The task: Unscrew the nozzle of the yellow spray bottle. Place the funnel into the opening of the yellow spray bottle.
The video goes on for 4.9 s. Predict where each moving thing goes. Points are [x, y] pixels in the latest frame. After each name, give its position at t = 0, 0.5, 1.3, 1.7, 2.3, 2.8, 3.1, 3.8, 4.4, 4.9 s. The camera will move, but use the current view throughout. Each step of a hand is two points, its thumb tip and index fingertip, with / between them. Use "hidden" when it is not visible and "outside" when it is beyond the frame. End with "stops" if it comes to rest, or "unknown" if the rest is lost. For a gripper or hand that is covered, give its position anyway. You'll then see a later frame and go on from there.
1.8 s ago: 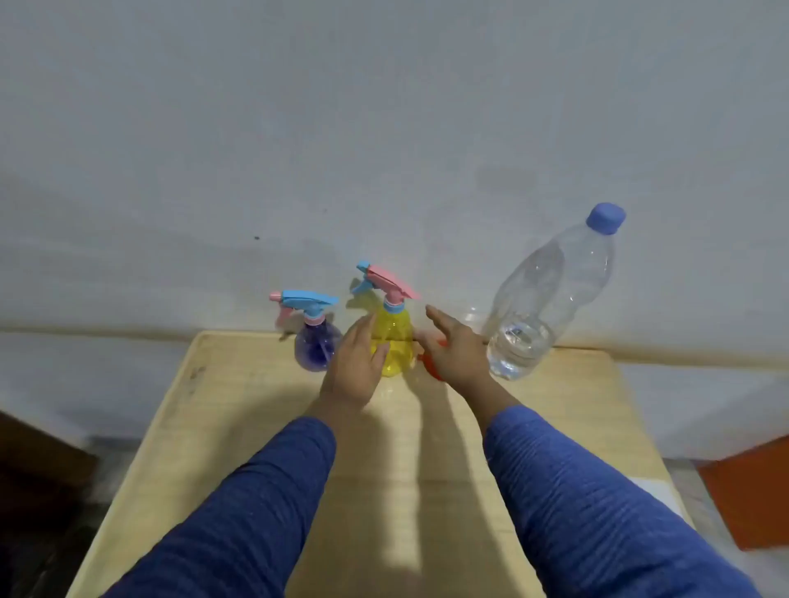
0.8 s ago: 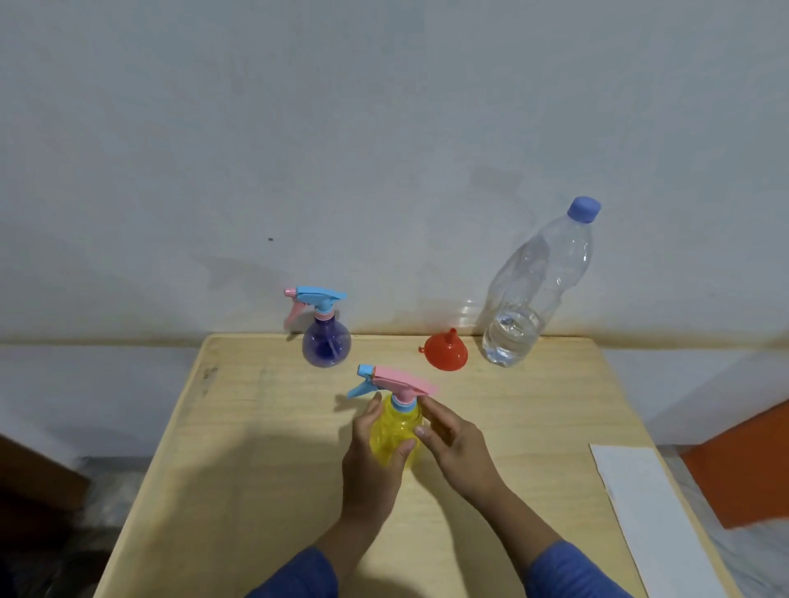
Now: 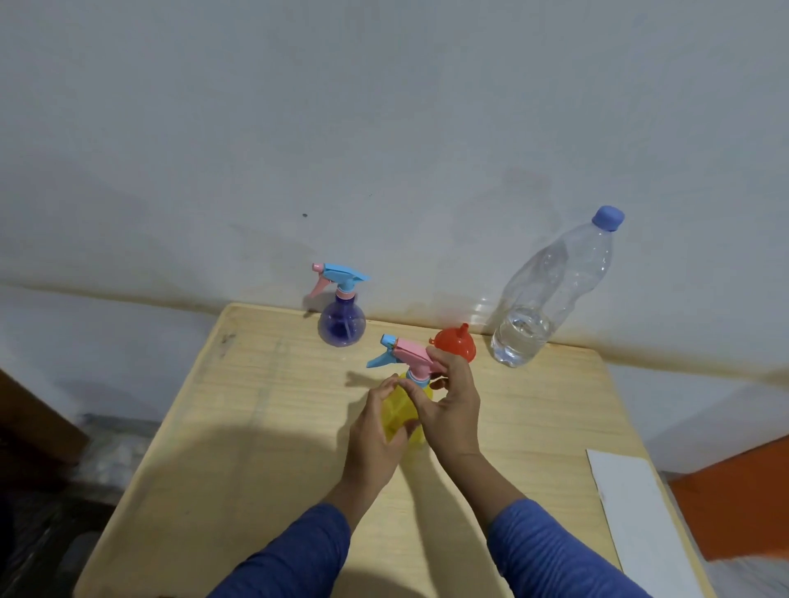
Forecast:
yellow spray bottle body: [402, 413] [404, 414] [404, 410] [402, 412] [410, 408] [412, 409] [412, 409] [415, 404] [423, 399] [424, 402]
pink spray nozzle with blue trigger: [411, 356] [413, 365] [428, 369] [427, 370] [420, 324] [444, 206] [456, 315] [453, 403] stops
left hand: [416, 423]/[393, 383] [419, 422]/[393, 382] [414, 423]/[397, 374] [412, 424]/[398, 375] [423, 421]/[400, 379] [422, 421]/[403, 374] [421, 422]/[402, 375] [431, 412]/[403, 371] stops
right hand: [403, 379]/[425, 347] [404, 392]/[419, 345] [422, 388]/[426, 332] [419, 385]/[420, 326] [415, 343]/[426, 289] [446, 230]/[468, 181] [457, 330]/[467, 297] [458, 401]/[469, 378] [439, 351]/[463, 327] [451, 352]/[467, 322]

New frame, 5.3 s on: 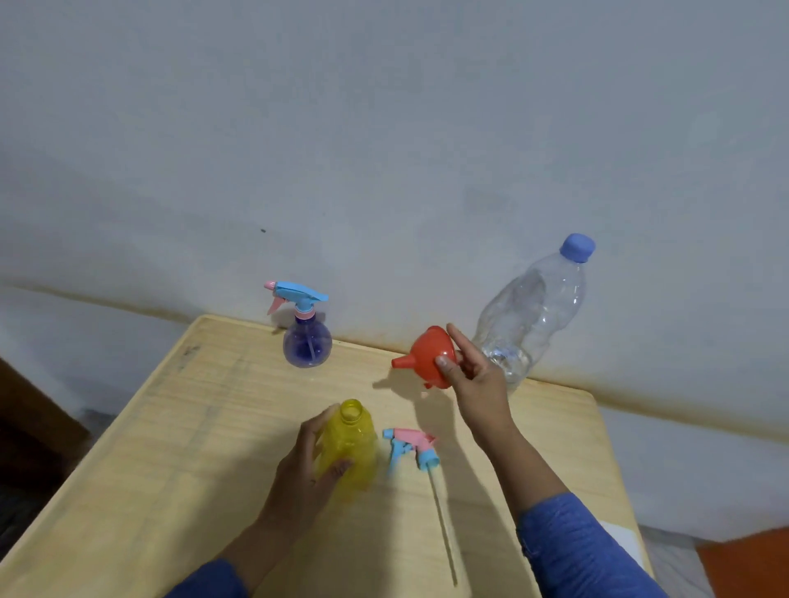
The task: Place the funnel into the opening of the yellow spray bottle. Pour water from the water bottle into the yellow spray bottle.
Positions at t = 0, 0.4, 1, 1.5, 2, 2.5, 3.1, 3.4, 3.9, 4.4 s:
red funnel: [429, 356] [383, 357] [352, 387] [350, 394] stops
clear plastic water bottle: [530, 314] [530, 314] [530, 314] [530, 314] [530, 314] [530, 314] [523, 333] [532, 342] [539, 423] [537, 432]
blue bottle cap: [577, 248] [577, 248] [577, 248] [577, 248] [577, 248] [577, 248] [577, 247] [595, 266] [619, 342] [619, 357]
left hand: [354, 456]/[335, 406] [352, 465]/[337, 410] [353, 461]/[335, 413] [354, 459]/[331, 400] [310, 430]/[311, 404] [423, 291]/[417, 258] [568, 299]/[537, 258] [586, 325]/[550, 270] [595, 417]/[556, 335] [593, 438]/[562, 349]
right hand: [436, 358]/[449, 322] [394, 370]/[388, 330] [359, 417]/[348, 388] [405, 393]/[409, 359] [413, 432]/[436, 425] [561, 346]/[577, 346] [559, 251]/[574, 233] [575, 267]/[589, 249] [594, 339]/[614, 330] [586, 363]/[586, 325]

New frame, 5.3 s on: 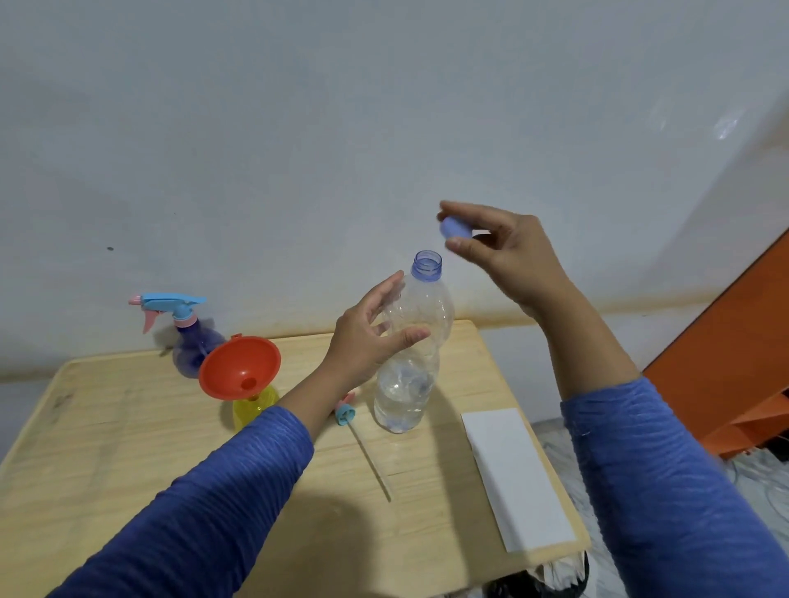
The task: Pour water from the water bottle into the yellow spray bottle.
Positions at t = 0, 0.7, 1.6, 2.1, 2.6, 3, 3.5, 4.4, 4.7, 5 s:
yellow spray bottle body: [253, 407] [253, 407] [253, 407] [256, 429] [259, 427] stops
clear plastic water bottle: [413, 345] [419, 342] [389, 338] [364, 362] [385, 351] [374, 333] [366, 326] [366, 321] [371, 330] [395, 328]
blue bottle cap: [455, 229] [441, 452] stops
left hand: [431, 332]/[403, 274] [427, 332]/[401, 274] [349, 357]/[344, 336] [279, 430]/[218, 413] [274, 420]/[231, 399] [275, 420]/[232, 398] [275, 418]/[233, 396] [276, 418]/[234, 396] stops
right hand: [448, 242]/[442, 202] [435, 464]/[439, 433] [362, 339]/[398, 263] [343, 370]/[296, 303] [359, 368]/[287, 323] [363, 345]/[277, 321] [360, 347]/[268, 323] [357, 336]/[269, 321] [355, 348]/[276, 308] [371, 330]/[343, 255]

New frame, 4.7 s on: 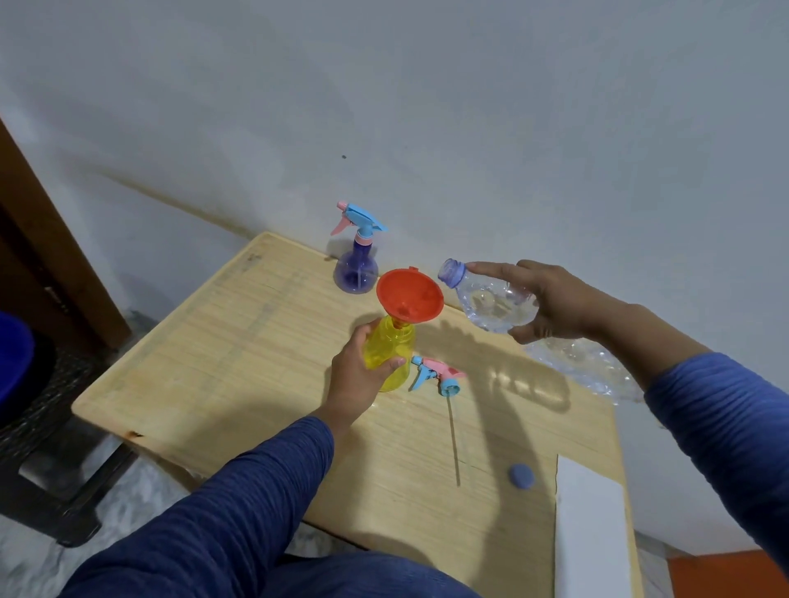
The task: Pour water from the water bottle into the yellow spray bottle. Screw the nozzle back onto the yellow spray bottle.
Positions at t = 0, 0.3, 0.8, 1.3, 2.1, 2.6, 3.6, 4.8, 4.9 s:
pink spray nozzle with blue trigger: [436, 371] [436, 371] [436, 371] [436, 371] [436, 371] [436, 371] [436, 371] [486, 303] [500, 264]
red funnel: [409, 296] [409, 296] [409, 296] [409, 296] [406, 294] [411, 291] [450, 326] [438, 310] [438, 310]
clear plastic water bottle: [538, 325] [560, 335] [583, 339] [575, 347] [576, 333] stops
right hand: [509, 334]/[470, 262] [531, 326]/[549, 243] [554, 326]/[648, 279] [554, 351]/[659, 333] [416, 340]/[420, 316] [422, 320]/[429, 309] [464, 341]/[460, 337] [483, 316]/[494, 300] [494, 280]/[506, 263]

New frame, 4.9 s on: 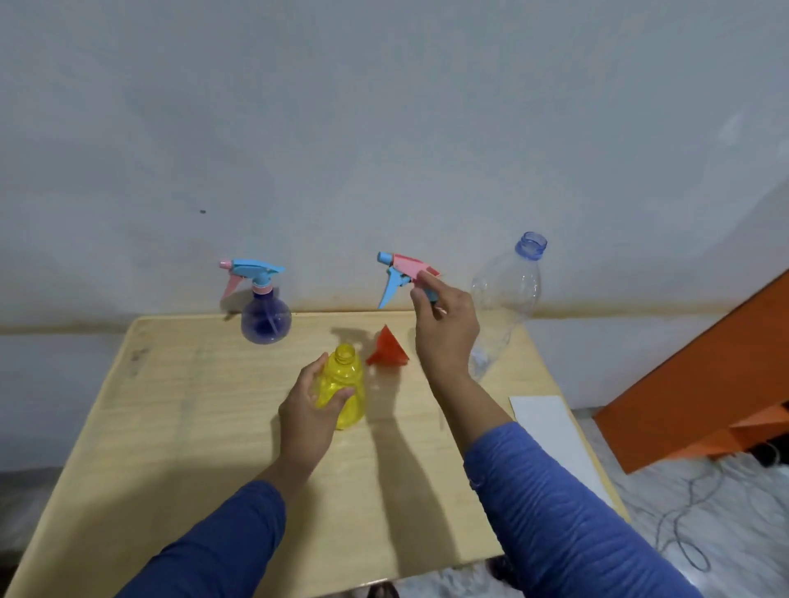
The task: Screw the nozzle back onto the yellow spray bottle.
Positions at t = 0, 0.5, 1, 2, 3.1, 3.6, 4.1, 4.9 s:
pink spray nozzle with blue trigger: [409, 269] [377, 206] [366, 213] [346, 325] [355, 335] stops
right hand: [415, 290]/[419, 271] [380, 231]/[407, 190] [366, 239]/[390, 205] [337, 359]/[342, 306] [338, 362]/[345, 318] [336, 364]/[334, 321] [340, 358]/[341, 317] [342, 358]/[345, 318]

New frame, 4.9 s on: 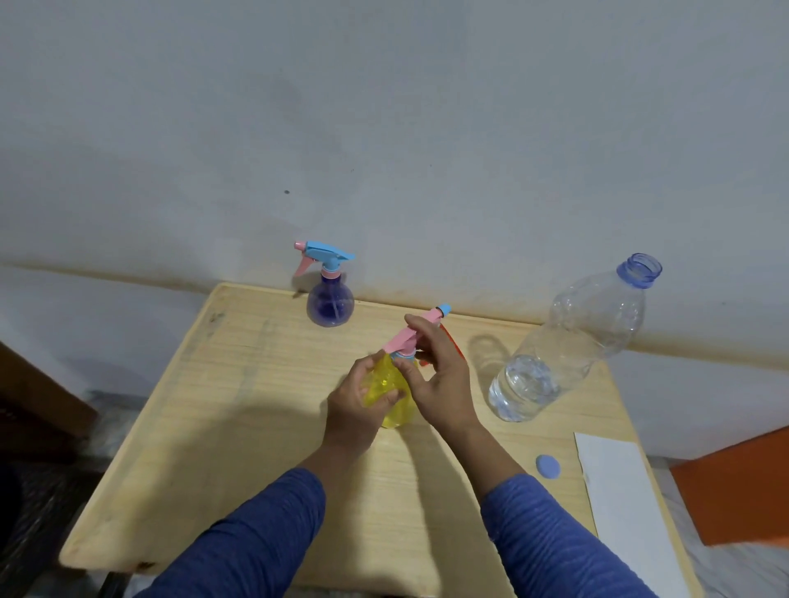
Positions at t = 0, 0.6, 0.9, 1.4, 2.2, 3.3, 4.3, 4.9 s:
right hand: [397, 358]/[405, 317] [396, 359]/[407, 311] [385, 358]/[414, 302] [391, 359]/[412, 307] [393, 358]/[404, 309] [388, 359]/[404, 306] [397, 361]/[428, 303] [383, 353]/[428, 292]

